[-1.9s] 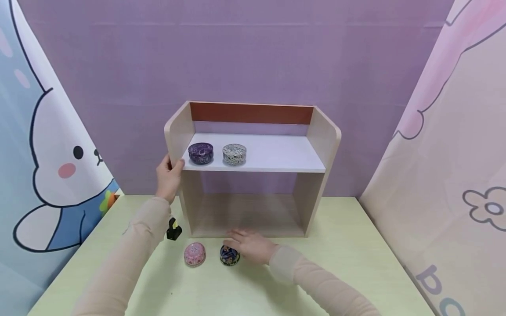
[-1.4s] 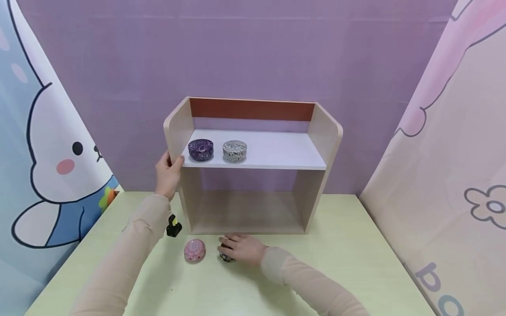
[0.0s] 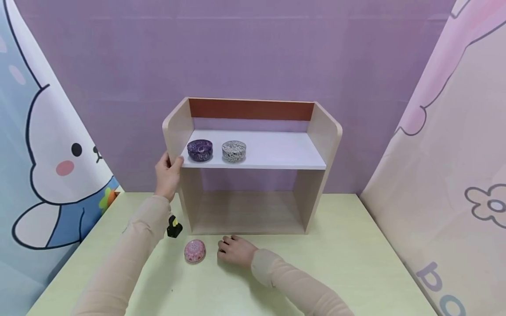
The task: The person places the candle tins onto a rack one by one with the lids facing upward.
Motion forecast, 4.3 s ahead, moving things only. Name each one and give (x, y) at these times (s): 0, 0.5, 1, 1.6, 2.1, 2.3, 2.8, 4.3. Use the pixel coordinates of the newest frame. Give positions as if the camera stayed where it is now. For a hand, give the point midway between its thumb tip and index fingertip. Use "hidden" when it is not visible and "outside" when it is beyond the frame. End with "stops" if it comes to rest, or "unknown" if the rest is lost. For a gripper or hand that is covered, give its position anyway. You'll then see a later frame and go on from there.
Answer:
navy floral candle tin: hidden (228, 252) (235, 242) (246, 234) (251, 230) (253, 229) (256, 228) (270, 198)
right hand: (223, 253) (224, 250) (233, 241) (242, 238) (248, 233) (249, 232) (250, 228) (264, 198)

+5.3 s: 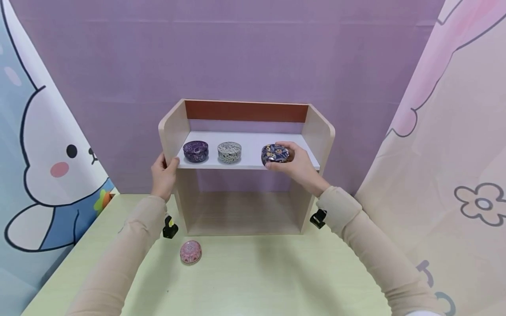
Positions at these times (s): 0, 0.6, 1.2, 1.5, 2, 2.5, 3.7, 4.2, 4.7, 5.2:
navy floral candle tin: (275, 155) (271, 147) (267, 149) (266, 149) (265, 151) stops
right hand: (270, 154) (265, 146) (260, 148) (260, 149) (259, 151) (259, 151) (261, 149) (268, 141) (277, 151) (260, 197)

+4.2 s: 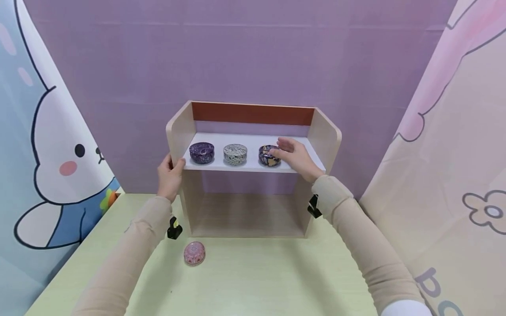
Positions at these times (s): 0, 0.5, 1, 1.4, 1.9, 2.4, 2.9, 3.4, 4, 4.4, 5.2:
pink patterned candle tin: (195, 253) (195, 253) (195, 253) (195, 253) (195, 253) (195, 253) (195, 253) hidden hidden hidden (206, 246)
right hand: (274, 144) (283, 153) (265, 199) (251, 220) (234, 237) (212, 250) (195, 255) (185, 258) (188, 259) (191, 259) (205, 245)

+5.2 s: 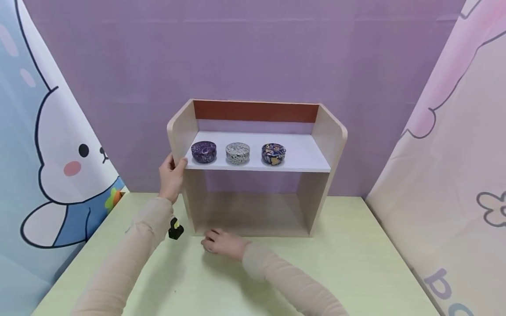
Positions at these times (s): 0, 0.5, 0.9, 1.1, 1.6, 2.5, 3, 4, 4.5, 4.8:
pink patterned candle tin: (209, 246) (229, 240) (242, 237) (246, 237) (252, 235) (259, 232) (266, 227) (294, 193) (310, 171) (314, 159)
right hand: (208, 244) (225, 240) (235, 239) (239, 239) (247, 239) (254, 232) (260, 230) (290, 193) (305, 170) (309, 157)

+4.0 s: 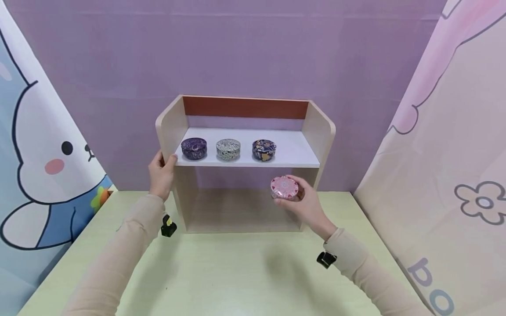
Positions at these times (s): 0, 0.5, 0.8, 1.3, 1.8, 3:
pink patterned candle tin: (285, 188) (299, 167) (303, 155) (300, 149) stops
right hand: (280, 189) (295, 166) (299, 153) (297, 146) (294, 147) (293, 150)

